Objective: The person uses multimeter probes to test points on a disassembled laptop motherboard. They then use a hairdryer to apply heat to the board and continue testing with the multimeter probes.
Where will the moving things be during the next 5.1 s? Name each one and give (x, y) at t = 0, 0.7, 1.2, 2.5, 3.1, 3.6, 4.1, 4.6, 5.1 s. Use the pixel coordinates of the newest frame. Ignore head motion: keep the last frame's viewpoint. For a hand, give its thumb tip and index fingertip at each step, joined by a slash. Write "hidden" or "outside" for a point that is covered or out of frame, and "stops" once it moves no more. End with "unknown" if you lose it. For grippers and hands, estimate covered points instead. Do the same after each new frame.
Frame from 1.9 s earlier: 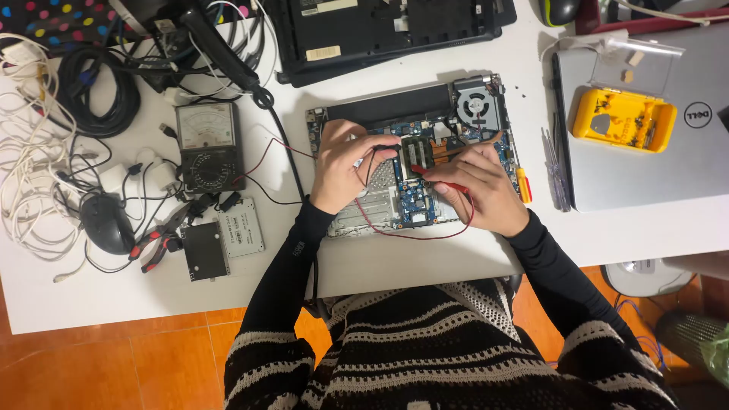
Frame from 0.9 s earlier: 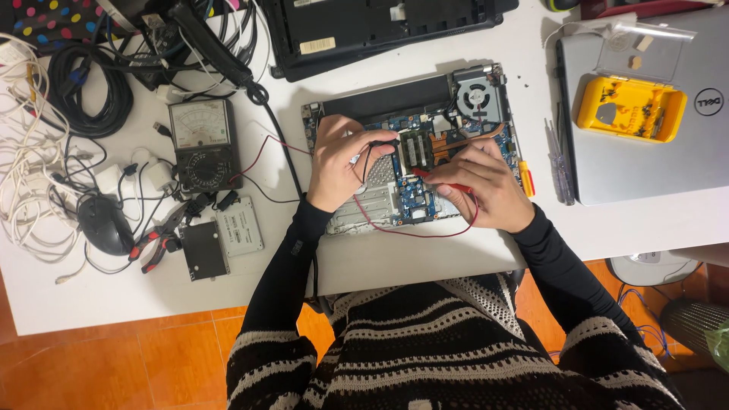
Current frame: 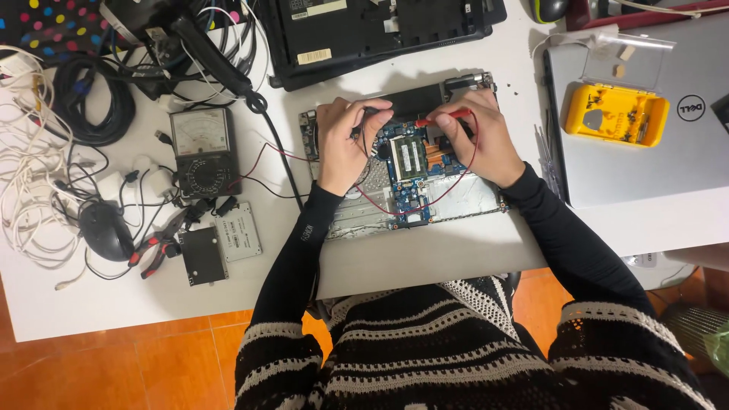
red multimeter probe: (442, 117) (443, 118) (444, 117) (443, 122) (442, 127) (445, 126) (442, 127) (485, 105) (473, 107)
black multimeter probe: (372, 112) (375, 114) (375, 122) (373, 129) (373, 132) (375, 135) (374, 133) stops
left hand: (390, 115)/(387, 103) (391, 117)/(388, 107) (390, 126)/(390, 117) (390, 133)/(389, 122) (388, 134)/(388, 125) (391, 139)/(390, 127) (390, 136)/(387, 124) stops
right hand: (437, 119)/(433, 118) (436, 122)/(432, 118) (439, 118)/(435, 115) (440, 123)/(438, 123) (437, 128)/(436, 129) (440, 126)/(438, 128) (438, 130)/(434, 127) (495, 102)/(483, 104) (476, 96)/(467, 108)

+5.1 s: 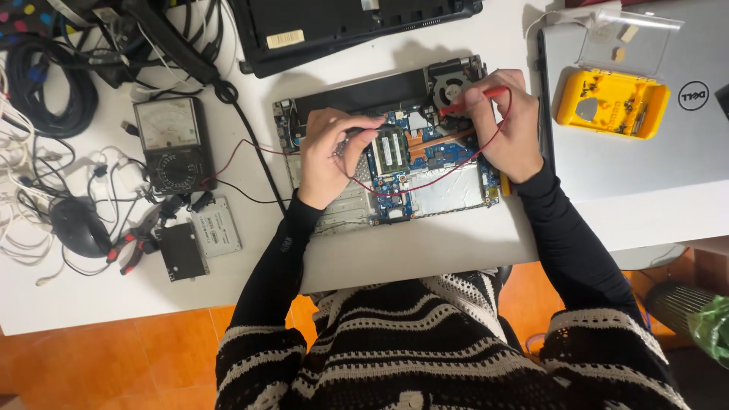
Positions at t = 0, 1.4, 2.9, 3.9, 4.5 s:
red multimeter probe: (469, 101) (453, 117) (449, 116) stops
right hand: (472, 90)/(464, 102) (453, 109)/(451, 119) (442, 114)/(443, 118) stops

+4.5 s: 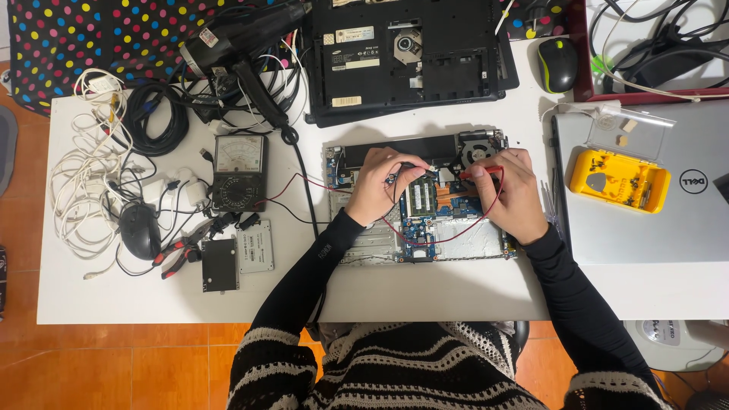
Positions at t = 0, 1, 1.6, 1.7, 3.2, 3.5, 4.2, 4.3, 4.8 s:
red multimeter probe: (480, 172) (480, 171) (478, 172) (478, 172) (448, 190) (446, 188) (444, 189) (444, 189) (443, 196)
black multimeter probe: (409, 166) (412, 167) (411, 167) (410, 166) (448, 211) (446, 208) (445, 208) (445, 209) (443, 216)
left hand: (423, 174)/(425, 165) (424, 175)/(425, 166) (424, 173)/(424, 166) (424, 173)/(424, 166) (396, 354)/(414, 331) (376, 307)/(377, 285) (402, 305)/(395, 285) (407, 298)/(402, 277) (393, 303)/(386, 278)
right hand: (474, 168)/(474, 175) (479, 165)/(478, 172) (477, 165)/(476, 172) (477, 165)/(476, 172) (451, 204)/(440, 181) (447, 203)/(437, 181) (443, 200)/(434, 183) (443, 202)/(434, 186) (445, 208)/(433, 191)

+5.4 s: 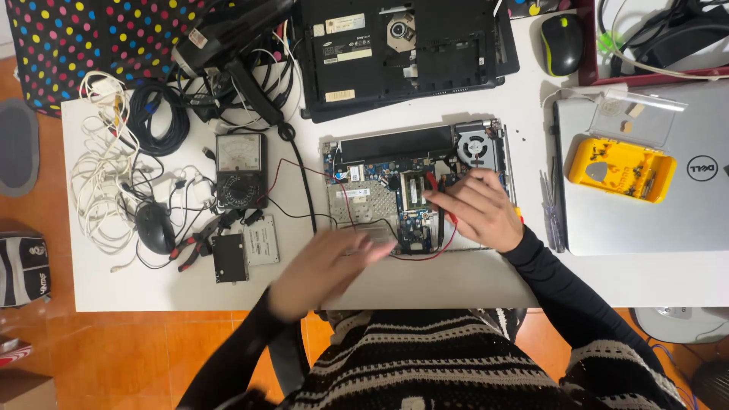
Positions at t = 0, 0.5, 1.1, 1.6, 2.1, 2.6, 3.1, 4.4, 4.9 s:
red multimeter probe: (440, 196) (447, 201) (484, 152) (476, 163) (480, 159) (488, 160) (478, 171) stops
black multimeter probe: (441, 221) (444, 221) (387, 174) (385, 176) (397, 163) (404, 162) (408, 166) stops
left hand: (363, 259)/(393, 241) (439, 226)/(457, 220) (403, 173)/(401, 161) (402, 174)/(398, 162) (409, 165)/(409, 149) (419, 166)/(418, 157) (424, 173)/(422, 163) stops
right hand: (442, 210)/(430, 189) (454, 214)/(441, 185) (479, 164)/(484, 156) (479, 169)/(475, 153) (483, 158)/(479, 157) (497, 153)/(492, 161) (484, 164)/(479, 171) (491, 166)/(485, 171) (490, 165)/(485, 170)

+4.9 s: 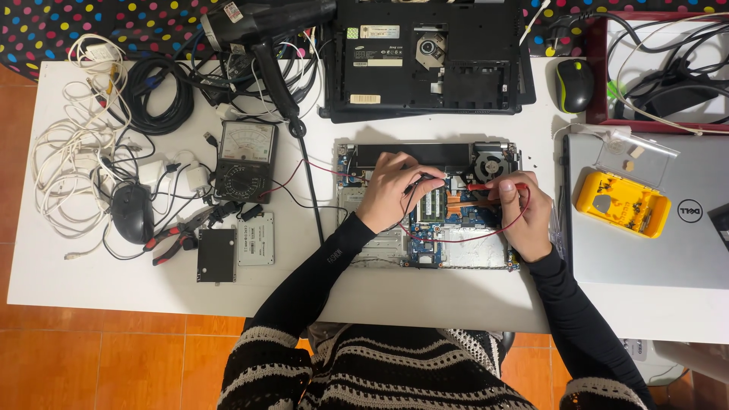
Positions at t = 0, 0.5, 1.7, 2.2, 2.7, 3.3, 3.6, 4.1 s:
red multimeter probe: (493, 187) (493, 186) (493, 187) (494, 181) (491, 177) (480, 186) (470, 190) (470, 192)
left hand: (441, 187)/(442, 175) (442, 187)/(442, 174) (442, 186)/(442, 174) (441, 184)/(442, 170) (434, 172)/(434, 161) stops
right hand: (503, 182)/(494, 188) (504, 183)/(496, 188) (501, 183)/(494, 189) (503, 179)/(495, 183) (498, 179)/(492, 175) (480, 190)/(477, 186) (470, 200)/(469, 191) (468, 201)/(467, 191)

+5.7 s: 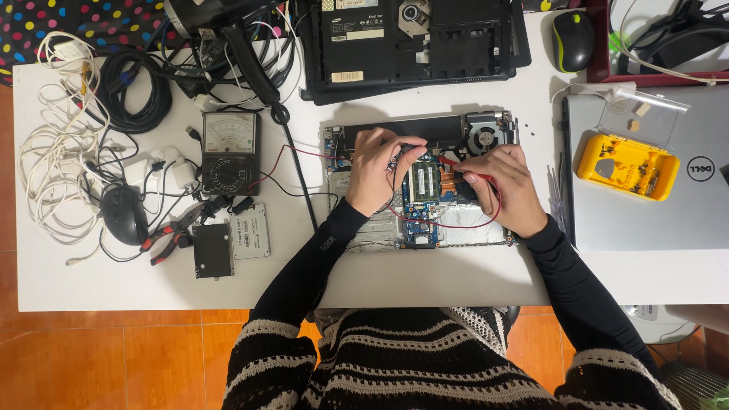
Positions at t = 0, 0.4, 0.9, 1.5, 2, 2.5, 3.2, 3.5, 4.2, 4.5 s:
red multimeter probe: (464, 167) (463, 168) (464, 167) (475, 163) (498, 161) (482, 164) (487, 150) (393, 134) (276, 169) (280, 179)
black multimeter probe: (407, 148) (406, 149) (407, 148) (407, 149) (417, 159) (415, 160) (399, 174) (375, 185) (256, 202) (265, 205)
left hand: (422, 152)/(420, 141) (422, 153)/(420, 141) (423, 152)/(421, 141) (422, 153)/(421, 143) (432, 162)/(431, 152) (431, 166)/(427, 155) (413, 171)/(416, 159) (399, 206)/(384, 171) (265, 194)/(258, 182) (274, 199)/(268, 188)
right hand: (464, 176)/(461, 168) (463, 177)/(462, 169) (462, 177)/(462, 169) (476, 168)/(476, 167) (512, 150)/(501, 160) (486, 159)/(480, 164) (479, 171)/(478, 146) (398, 194)/(390, 138) (381, 211)/(351, 183) (390, 203)/(365, 176)

